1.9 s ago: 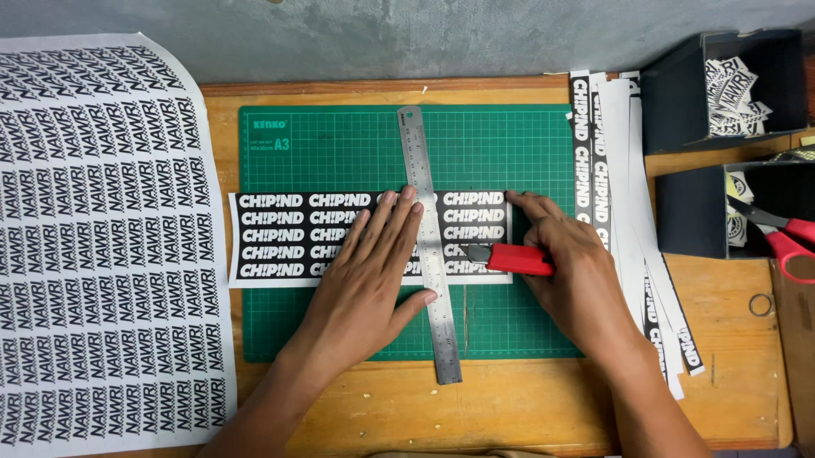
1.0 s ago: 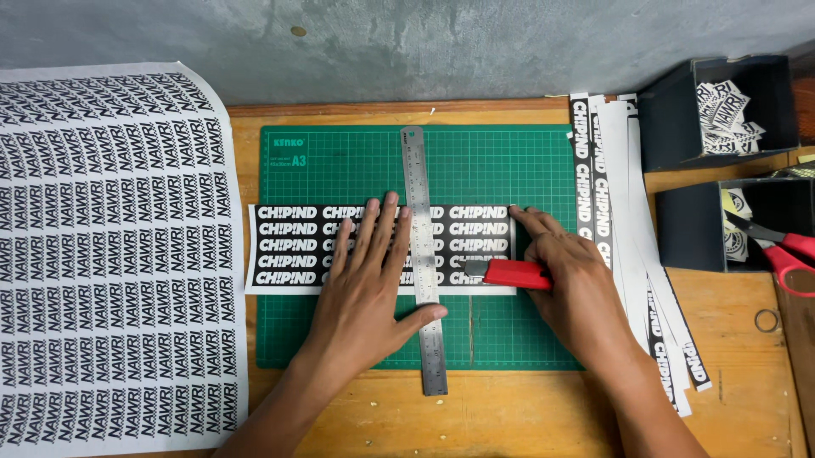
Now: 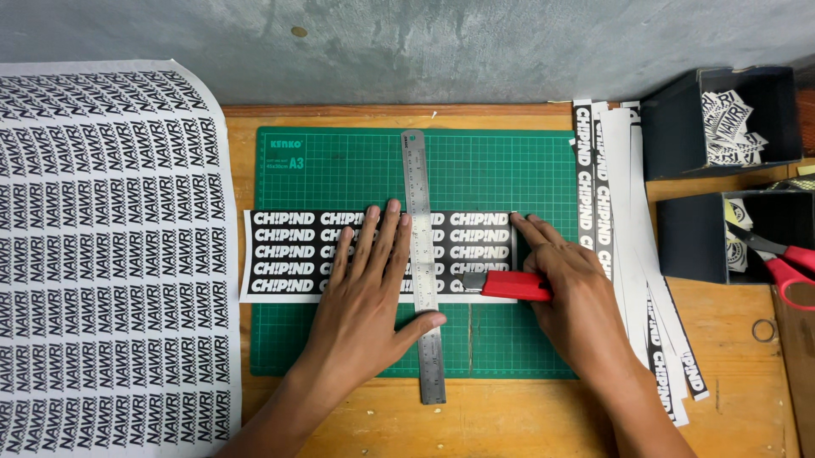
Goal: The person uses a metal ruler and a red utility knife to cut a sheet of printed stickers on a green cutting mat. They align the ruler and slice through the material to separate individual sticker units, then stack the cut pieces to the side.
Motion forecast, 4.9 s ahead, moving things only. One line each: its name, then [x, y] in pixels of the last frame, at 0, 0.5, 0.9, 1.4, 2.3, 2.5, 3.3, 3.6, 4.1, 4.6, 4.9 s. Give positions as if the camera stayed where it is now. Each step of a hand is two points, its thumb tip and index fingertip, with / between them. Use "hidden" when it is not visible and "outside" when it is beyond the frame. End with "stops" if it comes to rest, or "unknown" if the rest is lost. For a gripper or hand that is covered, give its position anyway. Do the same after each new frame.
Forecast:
left hand: [450, 314]/[409, 218] [449, 314]/[408, 217] [449, 315]/[408, 216] [436, 322]/[417, 218] [444, 318]/[436, 222] stops

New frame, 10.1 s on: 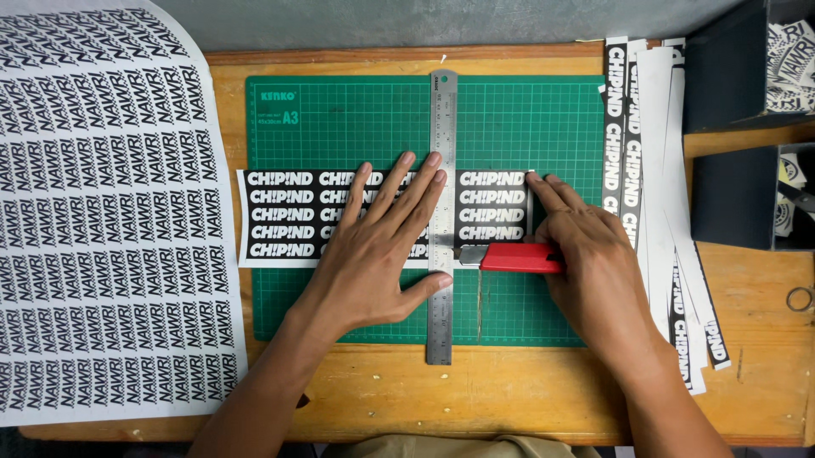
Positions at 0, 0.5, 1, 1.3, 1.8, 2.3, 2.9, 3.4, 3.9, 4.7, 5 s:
red utility knife: [516, 257] [514, 258] [586, 225] [607, 198] [631, 185] [598, 193] [596, 193] [595, 196] [578, 199] [522, 237] [523, 236]
right hand: [571, 266]/[544, 247] [573, 267]/[543, 247] [548, 220]/[568, 221] [543, 221]/[547, 207] [536, 221]/[584, 224] [521, 226]/[572, 238] [522, 229]/[568, 238] [525, 226]/[563, 236] [524, 223]/[563, 229] [548, 245]/[554, 253] [547, 248]/[551, 249]

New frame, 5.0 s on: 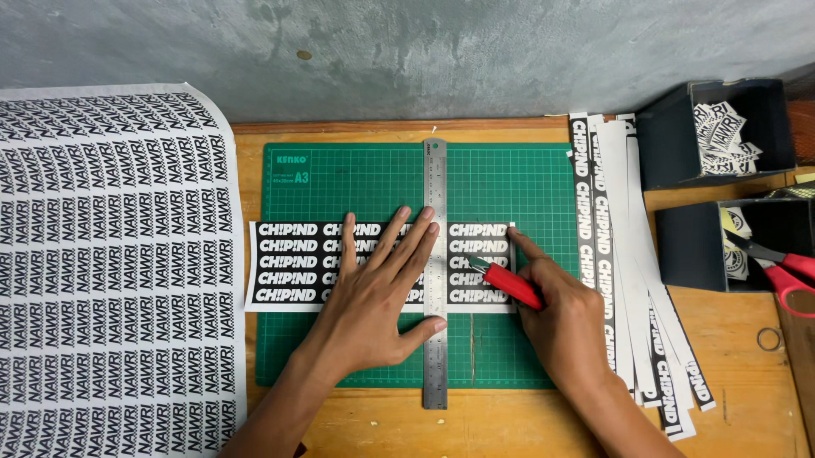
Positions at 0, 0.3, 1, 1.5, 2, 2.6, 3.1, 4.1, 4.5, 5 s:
red utility knife: [508, 284] [509, 283] [507, 283] [507, 279] [511, 268] [479, 258] [459, 263] [459, 275] [457, 290] [460, 268]
left hand: [450, 322]/[439, 226] [449, 324]/[439, 226] [449, 323]/[438, 225] [444, 325]/[441, 236] [437, 330]/[438, 244] [434, 325]/[433, 251] stops
right hand: [530, 295]/[533, 296] [531, 294]/[533, 295] [531, 293]/[534, 296] [529, 291]/[532, 293] [511, 287]/[521, 284] [469, 282]/[480, 224] [449, 284]/[457, 226] [461, 301]/[449, 234] [457, 318]/[452, 249] [461, 292]/[453, 227]

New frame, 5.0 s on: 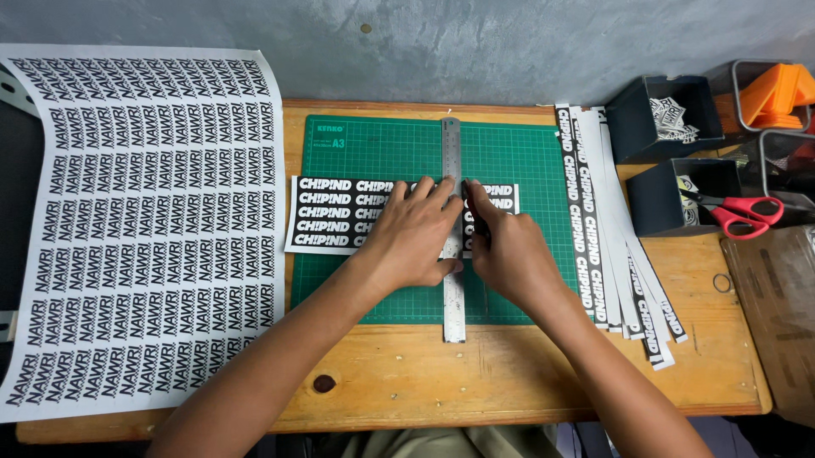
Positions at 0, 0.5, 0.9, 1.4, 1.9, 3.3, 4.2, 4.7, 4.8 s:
red utility knife: [478, 216] [481, 263] [488, 278] [489, 280] [489, 279] [482, 231] [490, 282] [487, 299] [492, 299]
right hand: [479, 236]/[472, 183] [494, 291]/[473, 236] [496, 307]/[481, 244] [495, 305]/[480, 243] [495, 306]/[481, 244] [477, 253]/[480, 202] [488, 304]/[482, 249] [499, 332]/[475, 261] [498, 329]/[480, 262]

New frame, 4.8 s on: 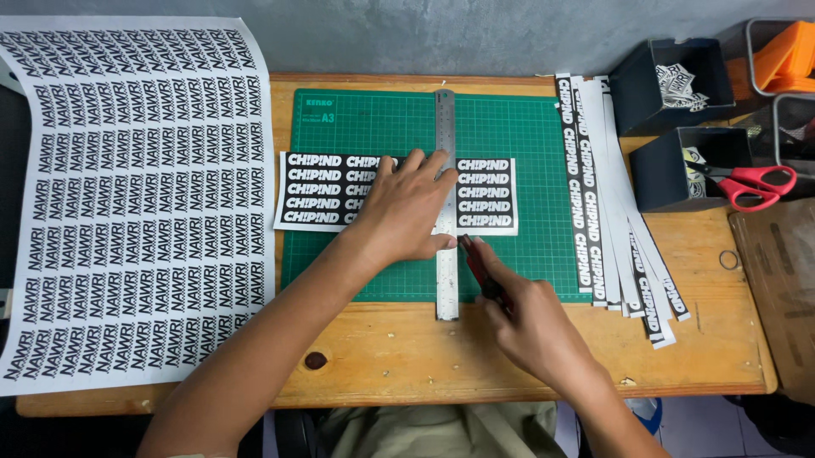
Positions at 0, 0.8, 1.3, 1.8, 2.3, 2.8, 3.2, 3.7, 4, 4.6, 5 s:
red utility knife: [484, 274] [475, 190] [470, 193] [477, 257] [481, 276] [477, 184] [474, 242] [535, 185] [520, 149] [552, 150] [560, 149]
small CHIPIND sticker piece: [486, 196] [486, 196] [486, 196] [486, 196] [486, 196] [486, 196] [486, 196] [486, 196] [488, 192] [501, 188] [509, 183]
left hand: [452, 245]/[448, 183] [447, 245]/[452, 177] [449, 246]/[450, 178] [452, 245]/[450, 180] [452, 246]/[449, 181] [447, 245]/[450, 178] [447, 244]/[450, 178] [448, 244]/[449, 179] [452, 239]/[448, 177] [445, 207]/[451, 174] [448, 207]/[451, 184]
right hand: [490, 304]/[473, 236] [474, 209]/[476, 164] [472, 215]/[468, 168] [487, 288]/[466, 228] [488, 307]/[468, 239] [474, 206]/[472, 158] [480, 274]/[470, 227] [527, 226]/[530, 181] [502, 178]/[525, 138] [524, 184]/[551, 137] [532, 179]/[562, 129]

